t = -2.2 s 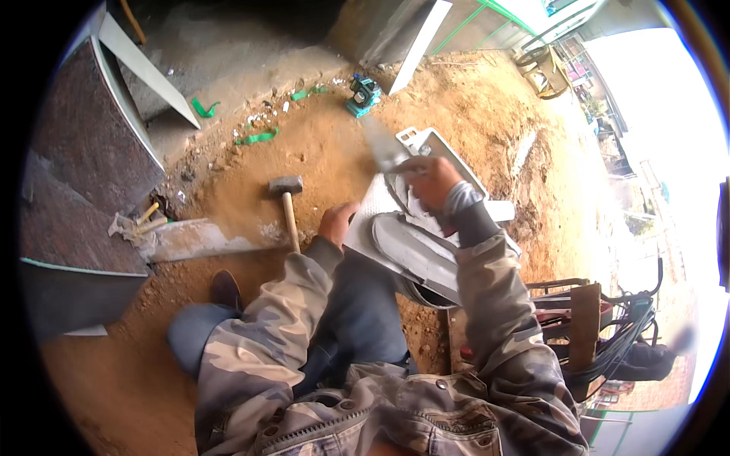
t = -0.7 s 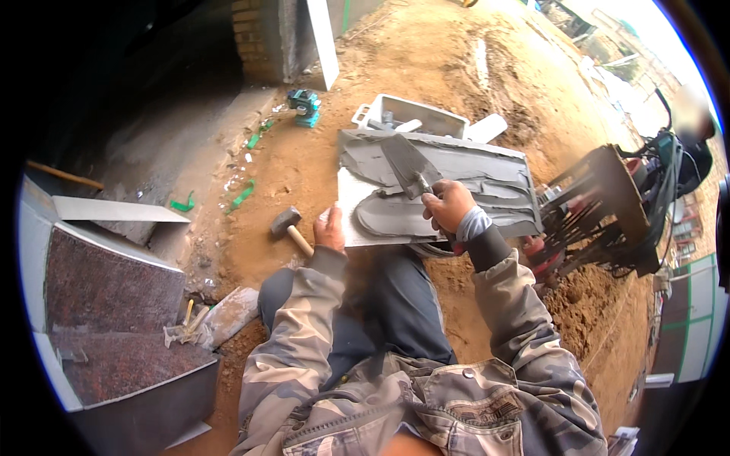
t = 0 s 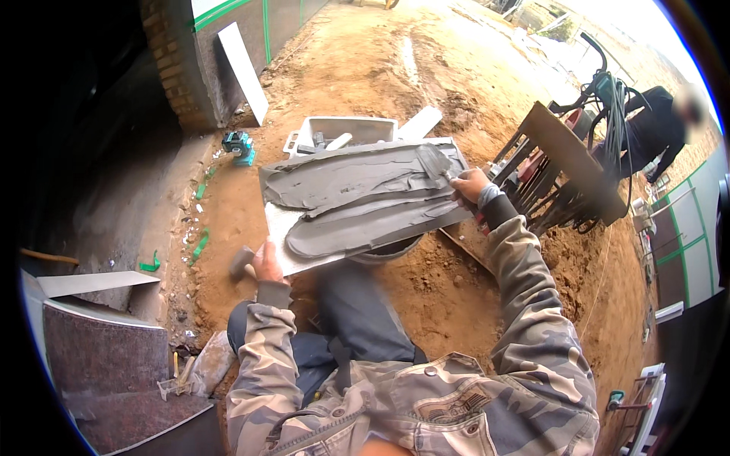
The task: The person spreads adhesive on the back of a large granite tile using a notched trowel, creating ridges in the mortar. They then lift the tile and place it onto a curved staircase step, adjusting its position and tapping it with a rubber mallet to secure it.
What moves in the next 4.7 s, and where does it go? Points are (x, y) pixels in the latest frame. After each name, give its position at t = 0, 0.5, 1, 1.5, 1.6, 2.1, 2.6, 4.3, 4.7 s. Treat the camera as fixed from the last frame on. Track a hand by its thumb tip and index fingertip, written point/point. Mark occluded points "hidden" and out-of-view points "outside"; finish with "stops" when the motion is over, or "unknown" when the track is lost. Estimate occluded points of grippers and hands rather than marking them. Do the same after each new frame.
steel trowel with black and red handle: (443, 170) (438, 182) (476, 190) (379, 207) (352, 211) (343, 200) (331, 205) (305, 206) (313, 190)
left hand: (267, 238)/(278, 238) (263, 237)/(275, 236) (264, 238)/(277, 235) (272, 237)/(284, 233) (273, 237)/(285, 234) (277, 234)/(289, 241) (275, 237)/(288, 239) (279, 235)/(289, 248) (279, 234)/(291, 245)
right hand: (451, 181)/(453, 191) (453, 185)/(452, 197) (480, 183)/(474, 194) (392, 206)/(387, 221) (367, 213)/(365, 228) (371, 211)/(382, 209) (358, 226)/(363, 222) (327, 209)/(334, 219) (333, 203)/(342, 201)

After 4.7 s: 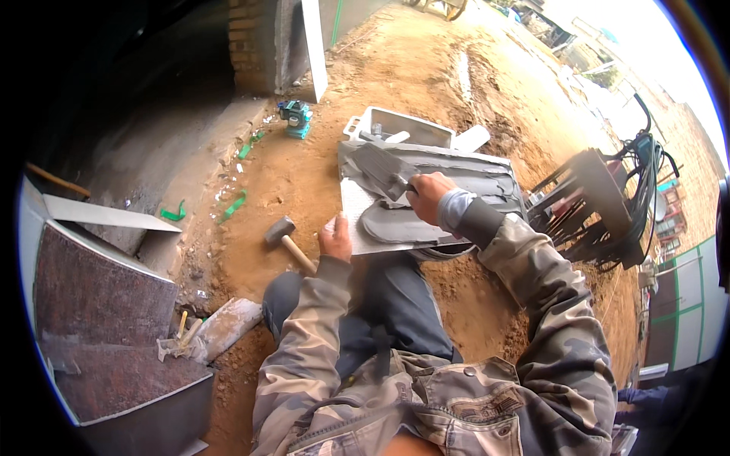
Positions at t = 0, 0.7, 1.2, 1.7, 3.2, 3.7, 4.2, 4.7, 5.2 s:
steel trowel with black and red handle: (392, 178) (475, 179) (511, 189) (490, 187) (452, 200) (378, 208) (434, 199) (409, 220) (508, 221)
left hand: (339, 213)/(347, 227) (325, 217)/(334, 216) (320, 218)/(331, 227) (331, 217)/(341, 222) (334, 216)/(344, 219) (335, 215)/(346, 221) (333, 215)/(343, 225) (329, 214)/(339, 223) (325, 217)/(334, 226)
right hand: (411, 195)/(417, 195) (491, 195)/(492, 192) (523, 198)/(524, 200) (505, 193)/(505, 204) (463, 210)/(457, 218) (392, 224)/(389, 235) (455, 215)/(460, 215) (441, 248)/(445, 242) (521, 243)/(524, 242)

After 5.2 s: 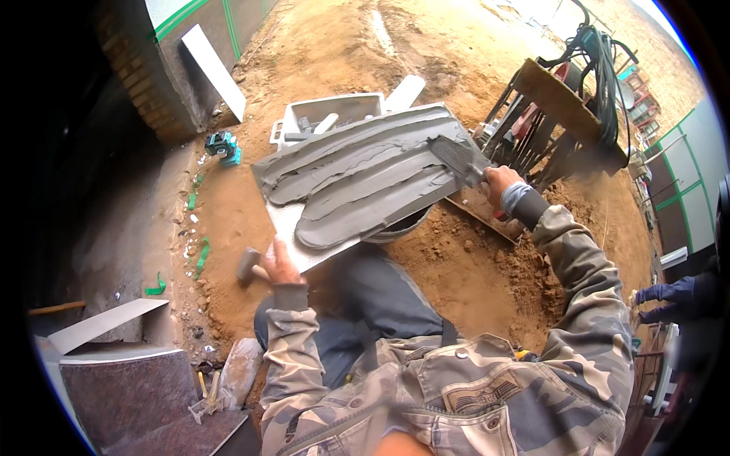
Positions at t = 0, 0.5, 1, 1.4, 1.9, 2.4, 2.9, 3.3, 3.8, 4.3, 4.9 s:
large rectangular tile coated with grey mortar: (363, 178) (368, 176) (366, 181) (357, 181) (365, 174) (368, 173) (379, 176) (373, 178) stops
steel trowel with black and red handle: (465, 166) (484, 162) (434, 186) (346, 237) (335, 226) (345, 212) (469, 174) (340, 188) (357, 173) (442, 142) (472, 145)
left hand: (277, 237)/(290, 240) (274, 238)/(286, 235) (285, 237)/(298, 234) (297, 233)/(311, 236) (300, 230)/(312, 226) (293, 232)/(305, 234) (285, 235)/(295, 239) (289, 233)/(300, 237) (287, 234)/(299, 231) (281, 242)/(290, 237) (281, 242)/(290, 235)
right hand: (488, 185)/(491, 183) (495, 163)/(491, 172) (445, 187)/(441, 200) (362, 238)/(358, 253) (360, 239)/(366, 234) (380, 228)/(384, 218) (473, 187)/(478, 185) (373, 200)/(378, 192) (386, 181)/(395, 176) (465, 154)/(470, 149) (482, 144)/(488, 151)

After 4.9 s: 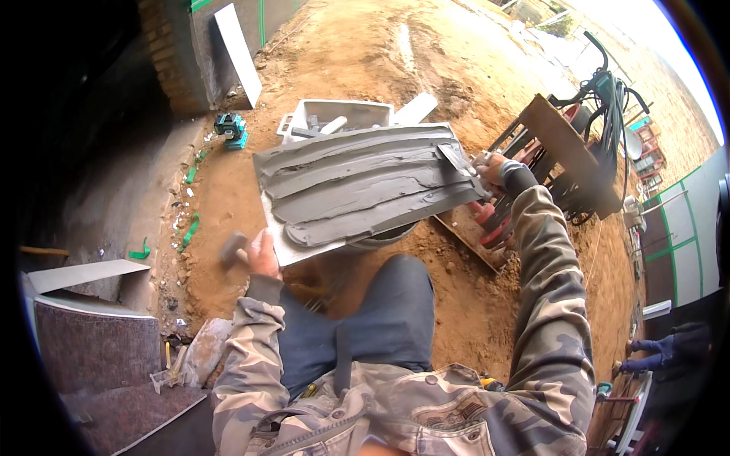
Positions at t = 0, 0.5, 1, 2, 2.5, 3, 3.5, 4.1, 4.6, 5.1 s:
large rectangular tile coated with grey mortar: (363, 185) (365, 182) (366, 185) (365, 185) (358, 184) (361, 185) (367, 183) (352, 184) (343, 189) (343, 190)
steel trowel with black and red handle: (468, 169) (333, 207) (400, 192) (439, 203) (357, 228) (477, 201) (489, 195) (391, 236) (339, 248) (347, 268)
left hand: (267, 230)/(277, 226) (273, 226)/(283, 231) (272, 227)/(282, 227) (267, 229)/(278, 234) (273, 227)/(282, 223) (270, 227)/(280, 224) (272, 226)/(281, 222) (281, 224)/(293, 223) (278, 233)/(293, 231) (281, 234)/(289, 243)
right hand: (478, 169)/(482, 177) (367, 210)/(373, 206) (425, 209)/(433, 207) (454, 210)/(459, 223) (393, 247)/(403, 242) (488, 214)/(494, 212) (498, 195)/(493, 208) (414, 233)/(410, 251) (361, 267)/(363, 273) (346, 306)/(351, 296)

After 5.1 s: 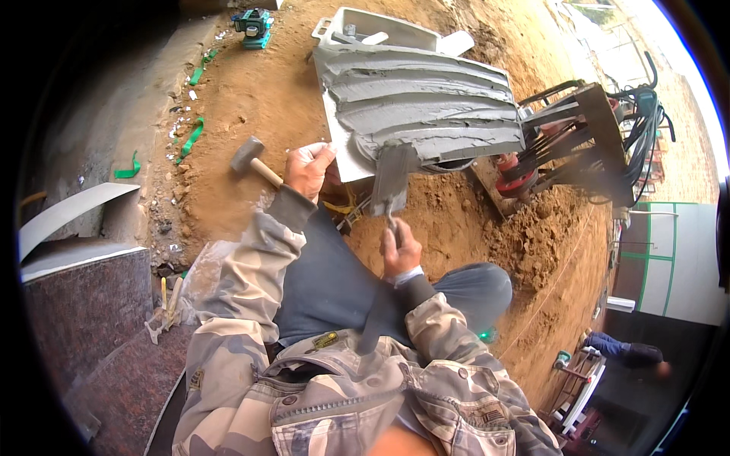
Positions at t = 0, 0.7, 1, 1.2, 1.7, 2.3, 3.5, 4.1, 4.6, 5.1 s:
large rectangular tile coated with grey mortar: (416, 108) (422, 106) (424, 110) (426, 112) (421, 109) (431, 110) (419, 106) (413, 103) (388, 83) (370, 91)
steel trowel with black and red handle: (390, 192) (403, 169) (447, 182) (472, 189) (498, 164) (510, 153) (505, 186) (522, 146) (503, 86) (508, 141)
left hand: (330, 144)/(337, 156) (326, 145)/(327, 161) (335, 155)/(338, 171) (336, 159)/(339, 176) (330, 167)/(333, 182) (333, 133)/(344, 149) (310, 138)/(318, 138) (305, 121)/(320, 105) (268, 136)/(280, 114) (257, 131)/(266, 112)
right hand: (384, 232)/(390, 222) (410, 217)/(418, 205) (452, 222)/(457, 216) (473, 220)/(476, 217) (499, 189)/(487, 191) (512, 175)/(500, 175) (506, 196)/(498, 195) (525, 148)/(519, 143) (505, 90)/(497, 88) (532, 157)/(535, 152)

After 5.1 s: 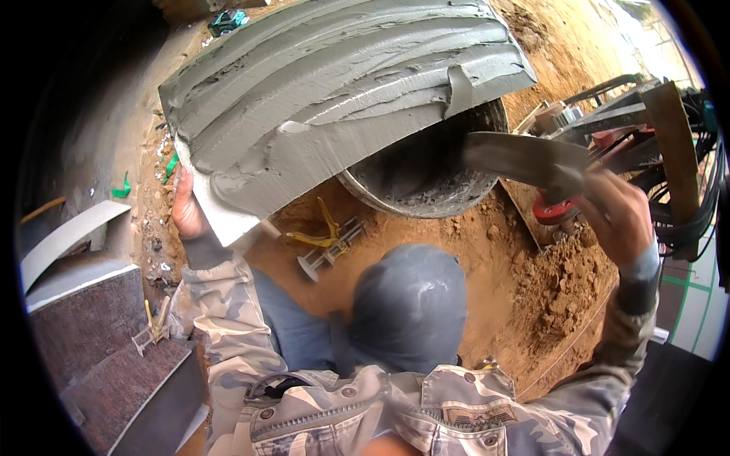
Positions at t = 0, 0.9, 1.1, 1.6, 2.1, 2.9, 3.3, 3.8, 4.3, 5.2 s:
large rectangular tile coated with grey mortar: (336, 91) (338, 92) (339, 90) (326, 88) (323, 105) (319, 108) (333, 107) (340, 103) (342, 94) (325, 106)
steel trowel with black and red handle: (545, 165) (436, 161) (460, 160) (564, 14) (456, 73) (433, 158) (480, 97) (525, 56) (547, 48) (527, 60)
left hand: (181, 170)/(202, 139) (184, 168)/(208, 135) (184, 167)/(213, 132) (203, 186)/(218, 148) (241, 217)/(246, 176) (249, 226)/(253, 176) (248, 233)/(252, 175) (245, 235)/(244, 180) (246, 230)/(245, 180) (248, 233)/(256, 181)
right hand: (583, 197)/(588, 189) (458, 166)/(471, 154) (500, 159)/(513, 150) (591, 95)/(590, 79) (531, 122)/(537, 107) (495, 207)/(506, 183) (532, 130)/(540, 123) (563, 80)/(567, 79) (576, 63)/(583, 67) (564, 82)/(572, 104)

